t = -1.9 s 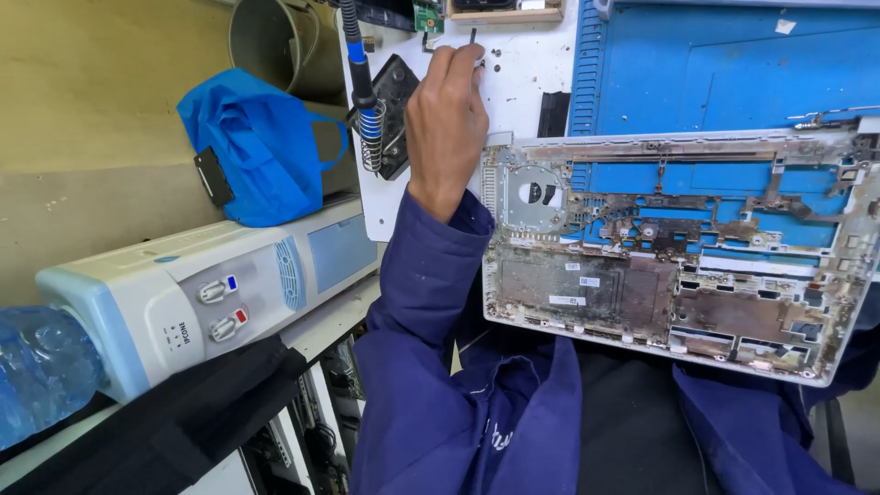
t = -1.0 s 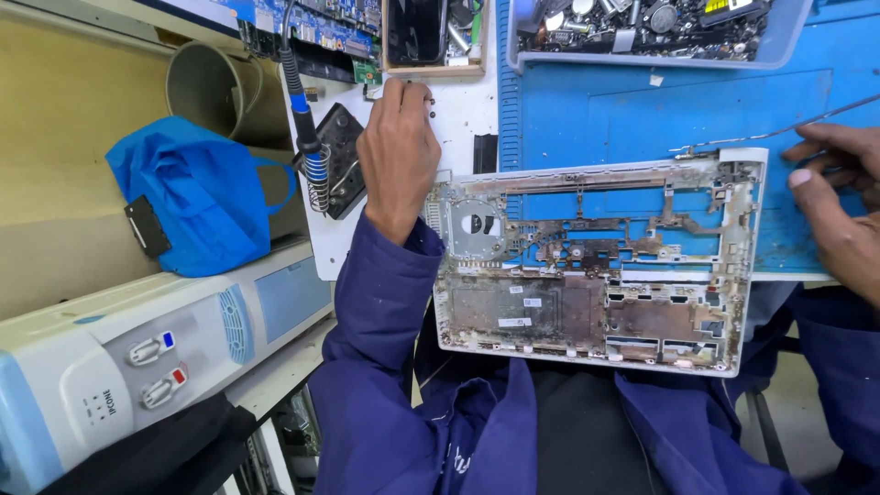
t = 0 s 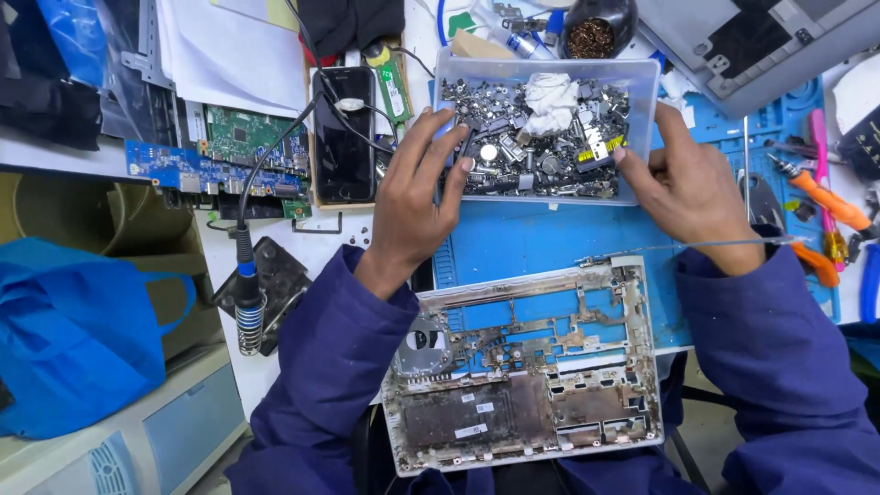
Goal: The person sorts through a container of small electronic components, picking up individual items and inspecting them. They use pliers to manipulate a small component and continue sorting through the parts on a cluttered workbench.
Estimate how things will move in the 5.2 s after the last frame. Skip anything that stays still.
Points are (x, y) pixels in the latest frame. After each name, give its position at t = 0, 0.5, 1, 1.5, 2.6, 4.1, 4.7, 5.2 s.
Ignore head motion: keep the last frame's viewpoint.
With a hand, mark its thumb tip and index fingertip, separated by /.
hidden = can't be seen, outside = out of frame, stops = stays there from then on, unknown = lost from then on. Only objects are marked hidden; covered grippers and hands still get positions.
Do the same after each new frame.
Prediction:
clear plastic container of small parts: (543, 131) (541, 185) (537, 197) (545, 195) (558, 191) (556, 186) stops
left hand: (468, 161)/(466, 130) (434, 220)/(457, 166) (491, 252)/(478, 228) (520, 246)/(479, 228) (512, 235)/(496, 198) (505, 233)/(471, 228) stops
right hand: (619, 157)/(639, 100) (633, 188)/(630, 132) (635, 201)/(627, 135) (740, 153)/(739, 115) (543, 179)/(534, 164) (533, 184)/(540, 172) (535, 176)/(531, 179) (545, 192)/(535, 196)

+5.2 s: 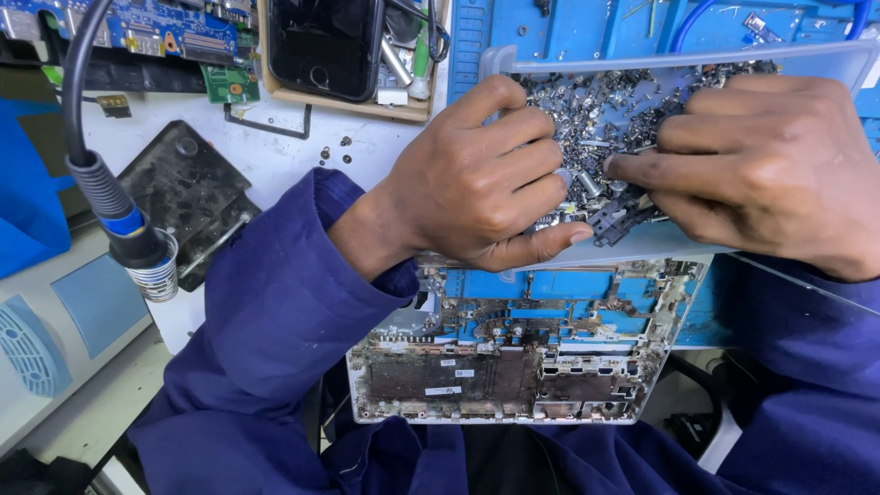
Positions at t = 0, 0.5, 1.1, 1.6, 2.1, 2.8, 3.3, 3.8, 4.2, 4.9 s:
left hand: (592, 237)/(525, 199) (594, 232)/(525, 198) (595, 233)/(526, 196) (594, 231)/(523, 196) (593, 234)/(521, 197) (591, 232)/(518, 198) (590, 231)/(520, 196) (594, 228)/(524, 198) (594, 230)/(525, 203) (527, 163)/(539, 166)
right hand: (640, 157)/(620, 157) (650, 143)/(621, 148) (654, 135)/(635, 142) (678, 119)/(639, 121) (658, 112)/(659, 113) (682, 127)/(655, 124) (683, 118)/(659, 114) (661, 129)/(640, 122) (654, 129)/(641, 128) (616, 151)/(575, 129)

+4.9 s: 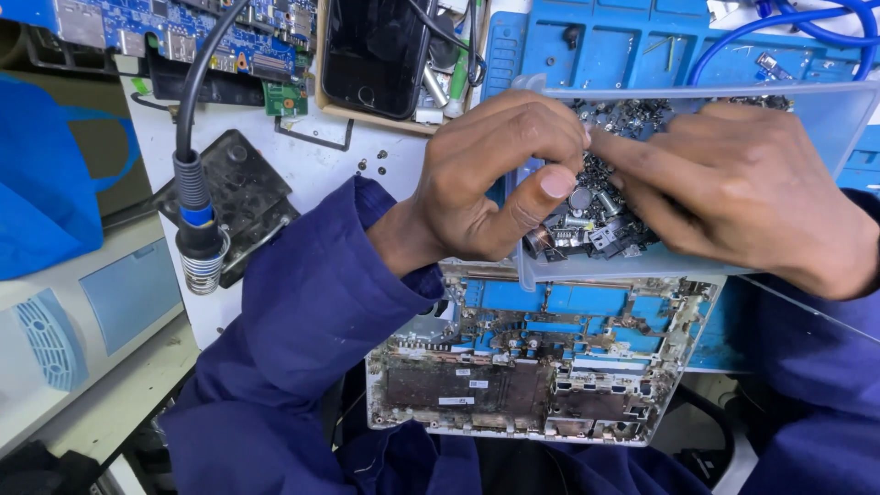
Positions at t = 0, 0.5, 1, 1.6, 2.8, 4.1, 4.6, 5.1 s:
clear plastic container of small parts: (674, 183) (670, 180) (671, 178) (671, 178) (674, 177) (658, 182) (652, 184) (634, 188)
left hand: (563, 173)/(569, 179) (561, 172)/(561, 182) (562, 172)/(565, 182) (565, 172)/(565, 179) (515, 146)/(557, 161) (522, 152)/(555, 163) (510, 160)/(543, 170) (494, 174)/(514, 178)
right hand: (635, 171)/(597, 150) (613, 186)/(603, 164) (636, 178)/(607, 174) (646, 177)/(612, 174) (640, 180)/(616, 187) (638, 150)/(600, 157) (597, 133)/(606, 138) (599, 126)/(626, 135)

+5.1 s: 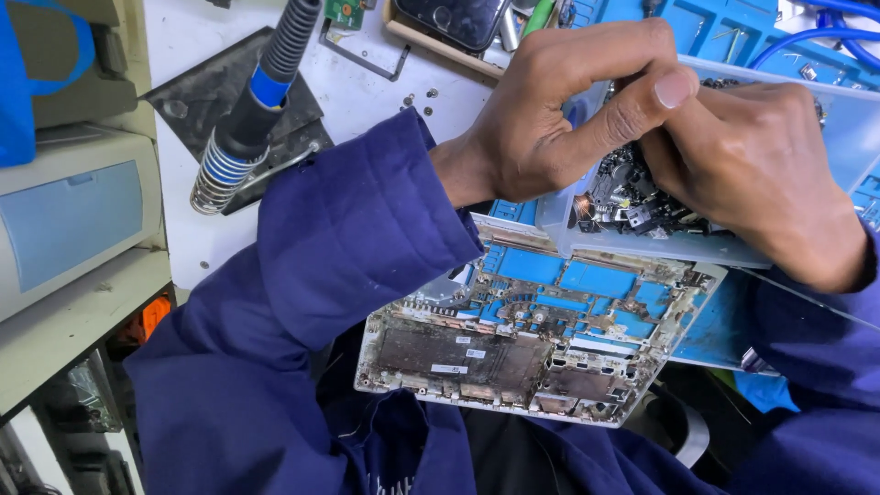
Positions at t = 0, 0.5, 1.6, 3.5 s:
clear plastic container of small parts: (701, 165) (695, 165) (693, 167) (690, 238)
left hand: (676, 90)/(643, 117) (668, 93)/(637, 115) (660, 95)/(630, 117) (510, 221)/(517, 204)
right hand: (653, 106)/(680, 118) (660, 104)/(683, 118) (655, 113)/(682, 137) (643, 209)/(639, 198)

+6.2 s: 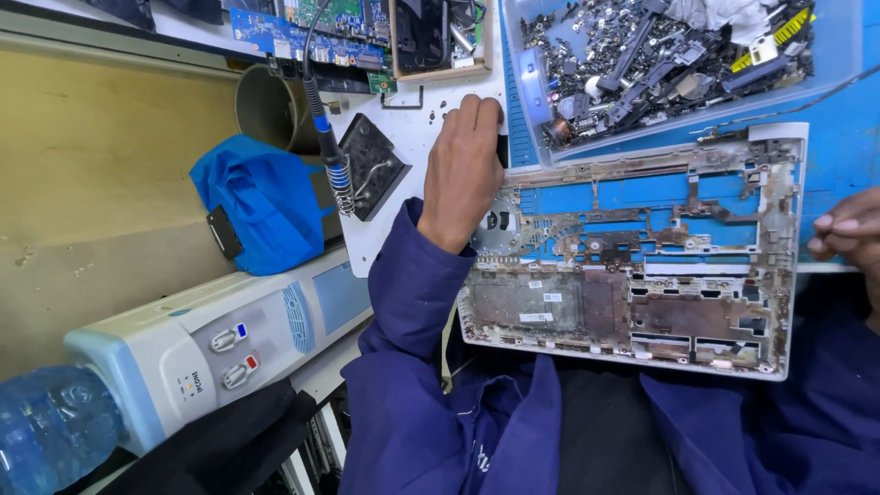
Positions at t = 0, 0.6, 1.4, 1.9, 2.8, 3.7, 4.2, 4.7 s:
tiny dark screw: hidden (685, 396) (670, 355) (683, 350) (676, 347) (680, 344) (683, 343) hidden
left hand: (468, 141)/(493, 133) (650, 365)/(672, 374) (661, 363)/(651, 347) (675, 356)/(645, 336) (665, 349)/(632, 314) (673, 356)/(614, 336) (675, 349)/(631, 331) (667, 342)/(646, 346)
right hand: (843, 234)/(832, 219) (878, 234)/(870, 233) (679, 377)/(700, 361) (686, 370)/(721, 353) (694, 380)/(711, 370) (683, 357)/(712, 347) (684, 354)/(710, 345) (682, 352)/(703, 340)

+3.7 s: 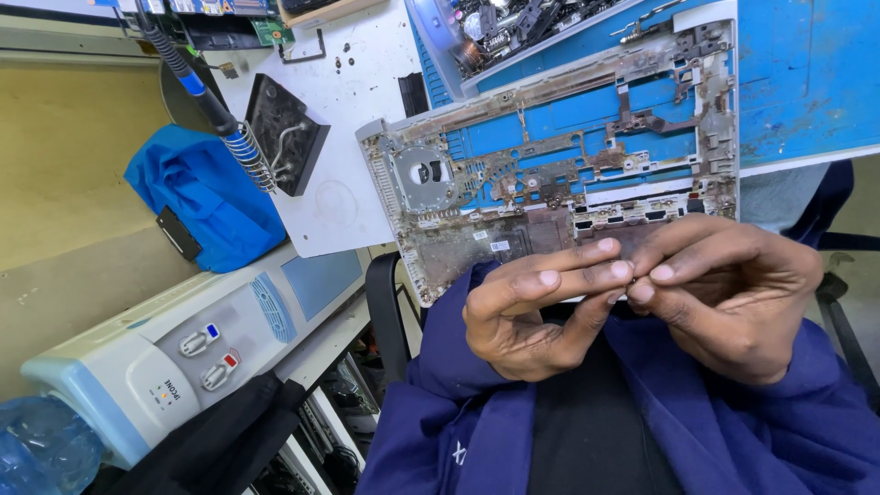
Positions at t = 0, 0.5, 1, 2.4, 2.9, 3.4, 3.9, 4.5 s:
clear plastic container of small parts: (525, 23) (525, 23) (525, 23) (525, 23) (525, 23) (525, 23) (525, 23) outside
tiny brass threaded insert: (630, 285) (630, 282) hidden (772, 219) hidden hidden hidden hidden
left hand: (618, 296)/(549, 285) (620, 289)/(563, 277) (611, 282)/(580, 291) (326, 50)/(325, 30) (347, 43)/(343, 31) outside outside outside
right hand: (634, 294)/(662, 280) (636, 292)/(660, 278) (633, 289)/(653, 274) (779, 226)/(803, 212) (783, 221)/(803, 209) (786, 270)/(784, 259) (566, 403)/(620, 384) outside

